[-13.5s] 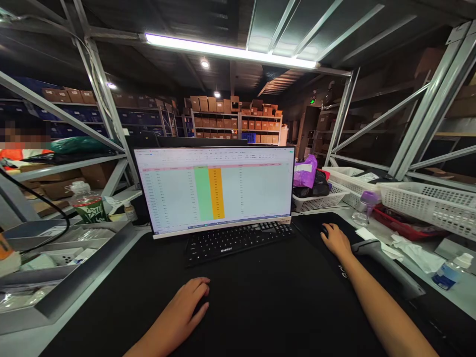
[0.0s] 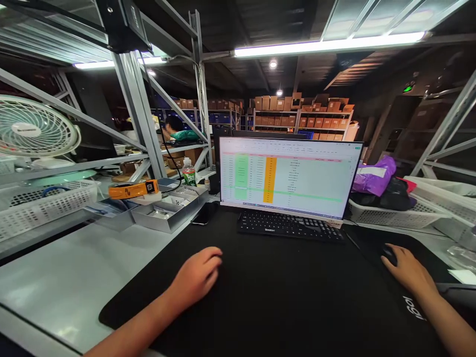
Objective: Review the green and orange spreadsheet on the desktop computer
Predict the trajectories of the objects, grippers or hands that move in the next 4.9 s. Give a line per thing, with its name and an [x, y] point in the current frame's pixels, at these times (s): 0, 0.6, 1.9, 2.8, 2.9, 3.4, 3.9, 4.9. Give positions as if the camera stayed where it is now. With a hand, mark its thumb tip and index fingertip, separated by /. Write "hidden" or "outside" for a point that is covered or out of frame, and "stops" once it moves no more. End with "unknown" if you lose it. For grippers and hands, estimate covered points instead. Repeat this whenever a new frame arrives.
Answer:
left hand: [214, 263]/[219, 264] [244, 251]/[246, 250] stops

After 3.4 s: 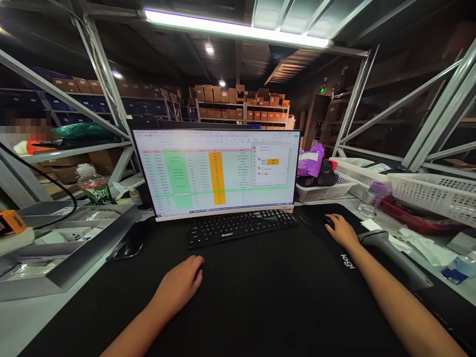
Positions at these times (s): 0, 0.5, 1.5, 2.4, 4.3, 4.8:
left hand: [199, 270]/[201, 267] [198, 271]/[201, 268] [198, 271]/[201, 267] [199, 270]/[201, 267] [206, 274]/[203, 268] [209, 273]/[204, 268]

